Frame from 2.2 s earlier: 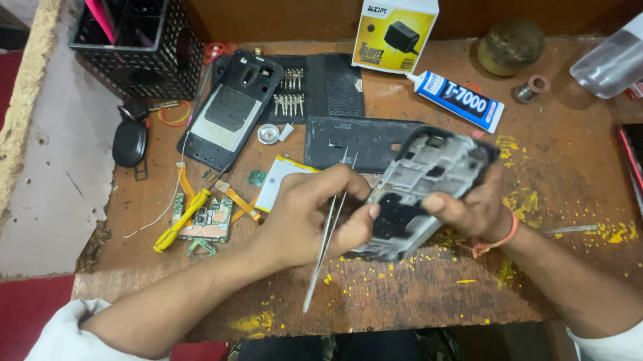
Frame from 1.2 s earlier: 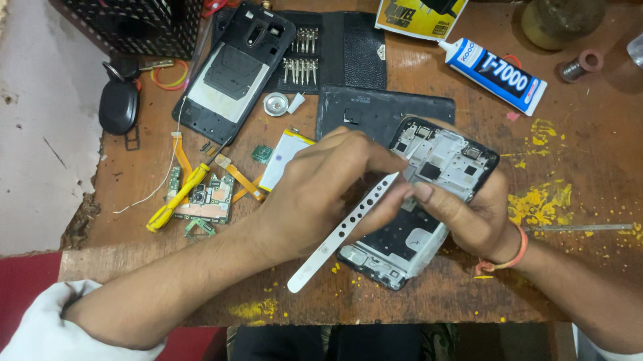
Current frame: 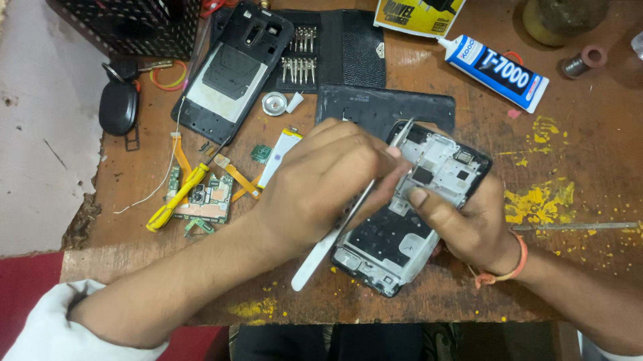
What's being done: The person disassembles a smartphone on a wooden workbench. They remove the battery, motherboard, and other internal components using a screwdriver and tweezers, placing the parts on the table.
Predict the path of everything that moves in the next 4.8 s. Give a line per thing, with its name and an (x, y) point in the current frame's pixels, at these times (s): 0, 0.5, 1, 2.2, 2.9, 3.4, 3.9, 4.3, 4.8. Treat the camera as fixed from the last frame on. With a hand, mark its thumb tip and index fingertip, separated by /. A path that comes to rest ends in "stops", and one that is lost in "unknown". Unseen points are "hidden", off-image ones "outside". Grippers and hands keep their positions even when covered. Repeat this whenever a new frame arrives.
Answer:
smartphone display and midframe assembly: (412, 208) (423, 174) (424, 168) (409, 175) (400, 215) stops
perforated metal tweezers: (354, 208) (340, 188) (341, 209) (243, 275) (353, 193) (357, 192) (356, 191) (354, 191) (370, 216)
left hand: (404, 176)/(383, 172) (396, 212)/(390, 172) (344, 207)/(357, 199) (268, 229)/(285, 196) (407, 186)/(398, 164) (411, 190)/(399, 163) (413, 189)/(400, 165) (413, 189)/(399, 166) (422, 190)/(409, 174)
right hand: (423, 195)/(407, 172) (438, 156)/(422, 149) (439, 151)/(430, 143) (424, 159)/(411, 142) (413, 186)/(402, 174) (415, 187)/(402, 173) stops

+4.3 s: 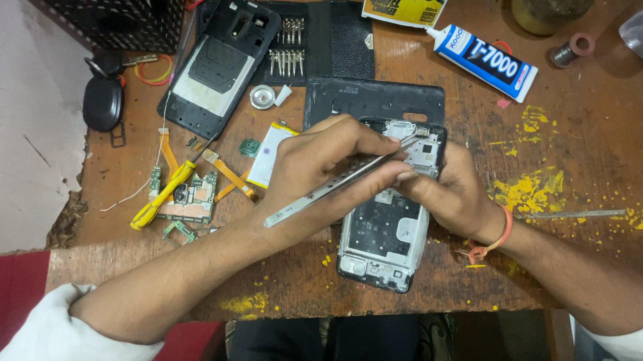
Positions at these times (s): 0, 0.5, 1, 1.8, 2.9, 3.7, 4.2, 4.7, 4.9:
smartphone display and midframe assembly: (393, 206) (391, 206) (389, 202) (386, 216) (384, 187) (394, 175) (457, 128) (453, 126) (453, 124)
perforated metal tweezers: (343, 180) (358, 204) (361, 188) (351, 172) (185, 276) (218, 291) (386, 203) (382, 202) (380, 201)
left hand: (401, 176)/(387, 154) (409, 178)/(396, 161) (400, 172)/(389, 150) (399, 139)/(396, 120) (198, 243)/(201, 225) (250, 245)/(252, 220) (396, 191)/(405, 167) (377, 196)/(403, 156) (370, 195)/(395, 154)
right hand: (403, 177)/(392, 165) (408, 176)/(394, 167) (405, 170)/(391, 161) (391, 190)/(380, 166) (392, 170)/(377, 147) (440, 109)/(409, 125) (541, 75)/(463, 76) (548, 84)/(464, 89) (508, 108)/(483, 90)

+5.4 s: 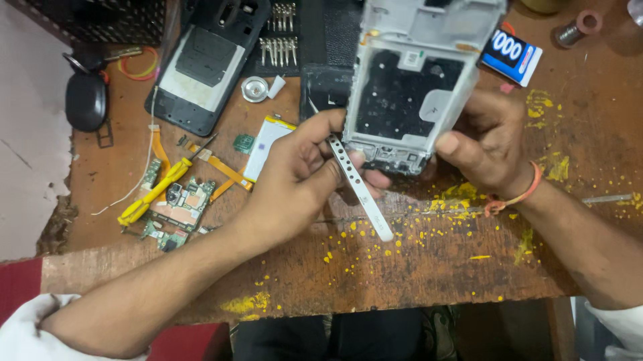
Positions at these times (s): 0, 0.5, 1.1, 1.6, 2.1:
smartphone display and midframe assembly: (420, 60) (394, 36) (451, 100) (415, 214) (416, 215)
perforated metal tweezers: (351, 173) (339, 169) (345, 191) (353, 233) (356, 222)
left hand: (356, 158)/(371, 127) (344, 147)/(356, 110) (353, 175)/(365, 148) (334, 236)/(350, 207) (330, 226)/(358, 190)
right hand: (440, 142)/(421, 118) (429, 158)/(415, 146) (503, 98)/(448, 114) (582, 75)/(472, 112) (555, 125)/(458, 138)

